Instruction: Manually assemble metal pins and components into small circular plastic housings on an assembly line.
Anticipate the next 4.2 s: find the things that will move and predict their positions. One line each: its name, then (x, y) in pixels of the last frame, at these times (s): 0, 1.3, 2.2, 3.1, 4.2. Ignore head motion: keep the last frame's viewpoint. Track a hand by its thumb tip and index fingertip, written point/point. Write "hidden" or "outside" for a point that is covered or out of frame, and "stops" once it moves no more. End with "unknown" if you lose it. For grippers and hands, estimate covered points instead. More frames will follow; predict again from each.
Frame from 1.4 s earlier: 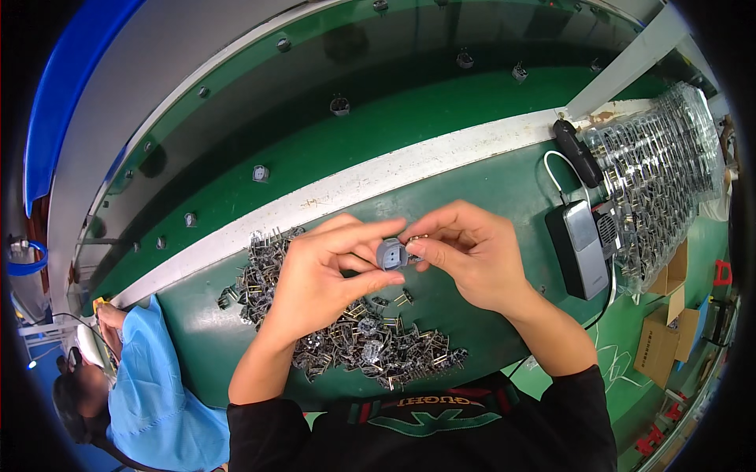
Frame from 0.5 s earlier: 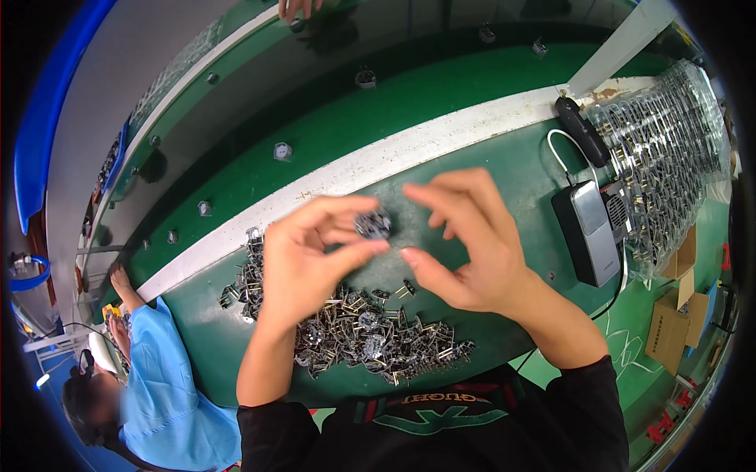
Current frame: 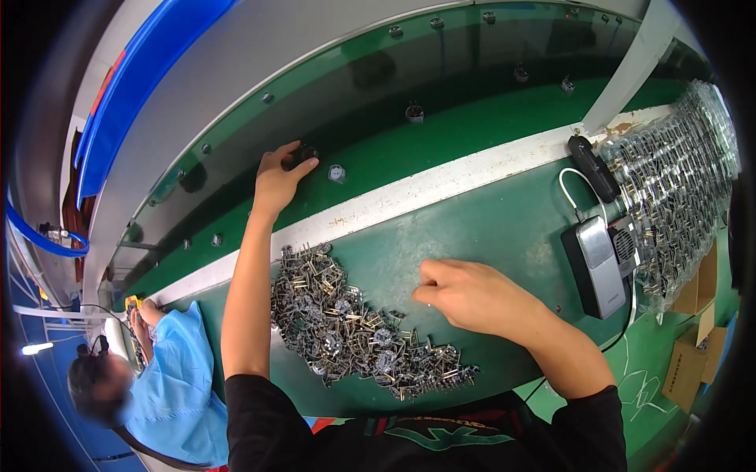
round gray plastic housing: (307, 153) (514, 82) stops
round gray plastic housing: (337, 173) (416, 261) (451, 118) stops
round gray plastic housing: (217, 240) (217, 240) (217, 240) (408, 269) (332, 151)
metal pin insert: hidden (422, 261) (451, 115) stops
metal pin insert: hidden hidden hidden (416, 266) (332, 146)
left hand: (308, 163)/(298, 144) (423, 279)/(404, 247) (329, 173)/(323, 152) (433, 278)/(396, 251) (337, 158)/(326, 142)
right hand: (439, 300)/(431, 297) (426, 262)/(437, 257) (418, 297)/(399, 291) (423, 266)/(439, 262) (411, 351)/(413, 339)

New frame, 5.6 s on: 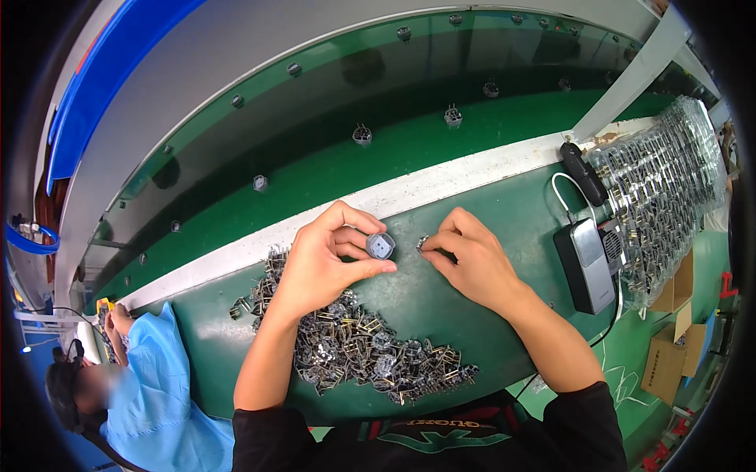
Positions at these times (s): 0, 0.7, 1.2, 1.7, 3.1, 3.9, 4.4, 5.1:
round gray plastic housing: (380, 245) (406, 270) (404, 256) (261, 173) (422, 122) stops
round gray plastic housing: (260, 183) (260, 183) (260, 183) (260, 183) (408, 261) (423, 256) (427, 264) (422, 235)
metal pin insert: (423, 244) (413, 271) hidden hidden hidden hidden hidden hidden
metal pin insert: hidden hidden hidden hidden (418, 260) (423, 252) (427, 264) (412, 231)
left hand: (388, 266)/(371, 230) (417, 287)/(405, 260) (408, 274)/(403, 244) (280, 179)/(268, 161) (419, 269)/(386, 251) (419, 269)/(418, 235) (418, 281)/(421, 246) (401, 246)/(405, 212)
right hand: (429, 258)/(430, 244) (420, 269)/(424, 262) (418, 270)/(416, 243) (383, 356)/(377, 345) (427, 259)/(442, 257) (433, 251)/(444, 244) (439, 261)/(447, 254) (424, 252)/(430, 220)

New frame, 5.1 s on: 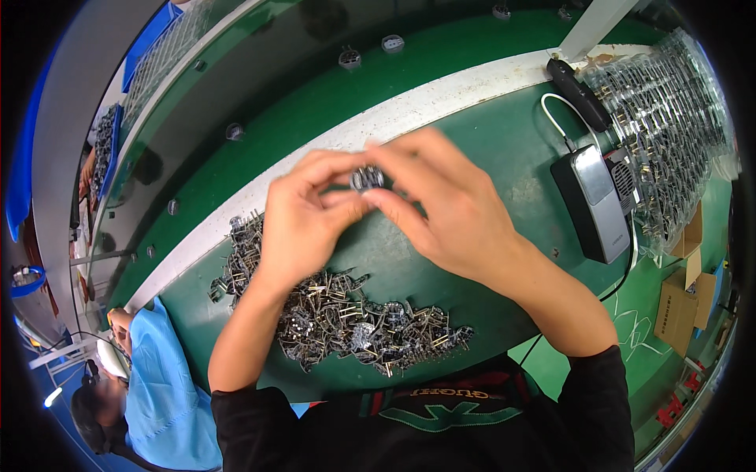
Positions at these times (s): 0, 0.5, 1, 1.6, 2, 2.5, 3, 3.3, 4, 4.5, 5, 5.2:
round gray plastic housing: (369, 179) (305, 84) (386, 43) (494, 12) stops
round gray plastic housing: (392, 44) (392, 44) (432, 27) (374, 201) (386, 200) (371, 181) (280, 102) (291, 93) (340, 58) stops
round gray plastic housing: (234, 131) (234, 131) (234, 131) (234, 131) (234, 131) (234, 131) (234, 131) (234, 131) (393, 178) (348, 132) (261, 93) (270, 87)
metal pin insert: hidden (371, 268) (377, 241) (388, 194) (391, 205) hidden hidden hidden hidden hidden hidden hidden
metal pin insert: hidden hidden hidden hidden hidden hidden hidden (378, 217) (402, 180) (350, 129) hidden hidden
left hand: (364, 196)/(363, 155) (322, 85)/(308, 64) (420, 41)/(428, 23) (399, 225)/(359, 195) (413, 216)/(369, 195) (386, 207)/(383, 165) (288, 112)/(277, 94) (343, 67)/(338, 45) (400, 203)/(401, 160) (348, 153)/(344, 113) (271, 97)/(256, 83) (301, 110)/(280, 84)
right hand: (387, 200)/(385, 159) (384, 262)/(382, 255) (429, 159)/(440, 153) (402, 191)/(404, 178) (402, 201)/(410, 193) (401, 198)/(392, 171) (363, 292)/(342, 281) (390, 221)/(380, 218) (414, 175)/(409, 163) (395, 216)/(371, 183) (351, 296)/(335, 274) (346, 292)/(328, 271)

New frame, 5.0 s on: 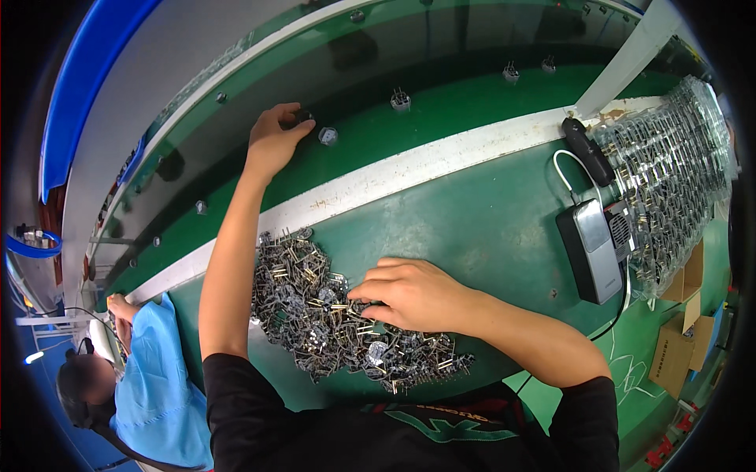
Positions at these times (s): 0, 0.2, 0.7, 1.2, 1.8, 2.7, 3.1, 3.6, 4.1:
round gray plastic housing: (300, 118) (310, 114) (339, 102) (356, 89) (372, 117) (435, 240) (433, 225) (430, 200) (440, 219)
metal pin insert: hidden hidden hidden hidden hidden (429, 235) (426, 225) (451, 201) (429, 220)
left hand: (309, 123)/(296, 107) (338, 141)/(320, 113) (341, 123)/(324, 92) (356, 98)/(357, 83) (415, 177)/(437, 188) (420, 258)/(420, 214) (421, 241)/(417, 204) (412, 221)/(407, 189) (419, 237)/(420, 199)
right hand: (366, 318)/(354, 296) (362, 314)/(348, 293) (372, 299)/(353, 291) (386, 264)/(369, 243) (420, 208)/(419, 176) (442, 233)/(452, 221) (444, 232)/(446, 218) (459, 209)/(467, 191) (444, 234)/(445, 212)

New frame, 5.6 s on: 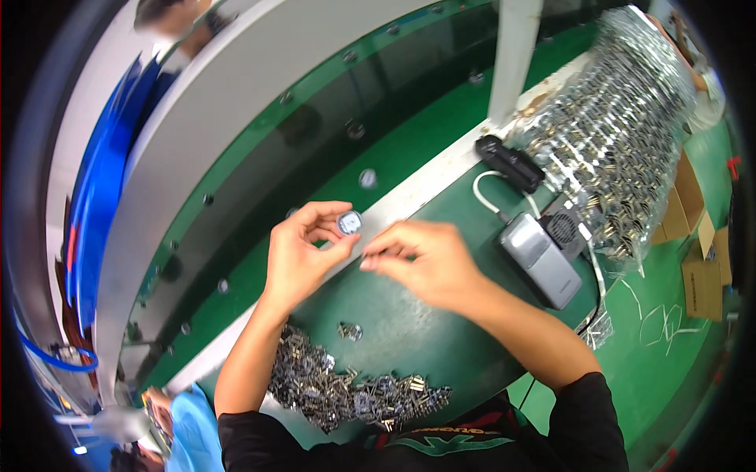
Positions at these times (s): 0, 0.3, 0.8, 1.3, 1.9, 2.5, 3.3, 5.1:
round gray plastic housing: (350, 222) (348, 286) (340, 274) (302, 158) (320, 152) stops
round gray plastic housing: (367, 178) (367, 178) (367, 178) (367, 178) (390, 166) (355, 288) (354, 271) (353, 137)
round gray plastic housing: (293, 214) (293, 214) (293, 214) (293, 214) (293, 214) (293, 214) (293, 214) (354, 190)
metal pin insert: (350, 332) (350, 332) (350, 332) (350, 332) (350, 332) (350, 332) (350, 332) (382, 232)
left hand: (355, 237)/(349, 205) (371, 294)/(367, 260) (363, 273)/(357, 245) (319, 159)/(307, 146) (407, 176)/(399, 157) (385, 299)/(369, 272) (383, 274)/(369, 253) (375, 199)/(368, 170)
right hand: (368, 265)/(364, 253) (376, 272)/(367, 262) (373, 273)/(362, 246) (353, 339)/(344, 333) (419, 264)/(412, 257) (386, 278)/(383, 273) (383, 261)/(377, 252) (389, 231)/(391, 222)

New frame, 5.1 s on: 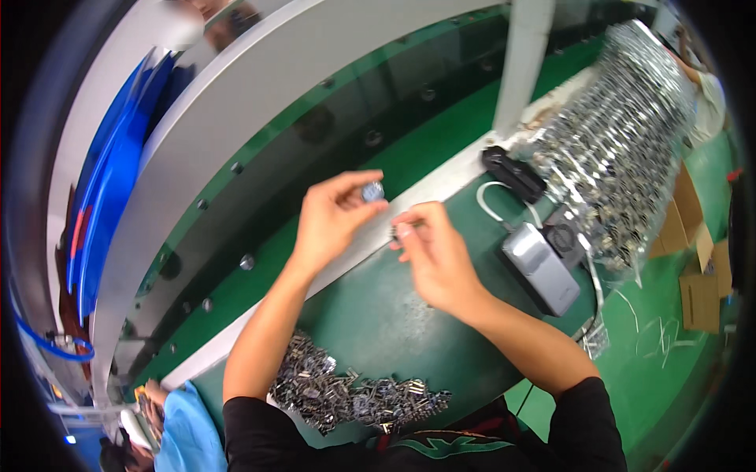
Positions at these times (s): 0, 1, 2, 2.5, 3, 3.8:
round gray plastic housing: (372, 191) (321, 338) (252, 250) (283, 231) stops
round gray plastic housing: (408, 150) (408, 150) (408, 150) (408, 150) (408, 150) (353, 317)
metal pin insert: (396, 232) (337, 333) hidden hidden hidden hidden
left hand: (387, 202)/(382, 174) (340, 347)/(327, 321) (274, 240)/(263, 219) (379, 154)/(373, 129) (407, 182)/(403, 151) (357, 332)/(354, 293)
right hand: (400, 234)/(402, 226) (346, 328)/(326, 322) (334, 347)/(333, 338) (398, 323)/(395, 315) (396, 328)/(396, 323) (384, 316)/(380, 307)

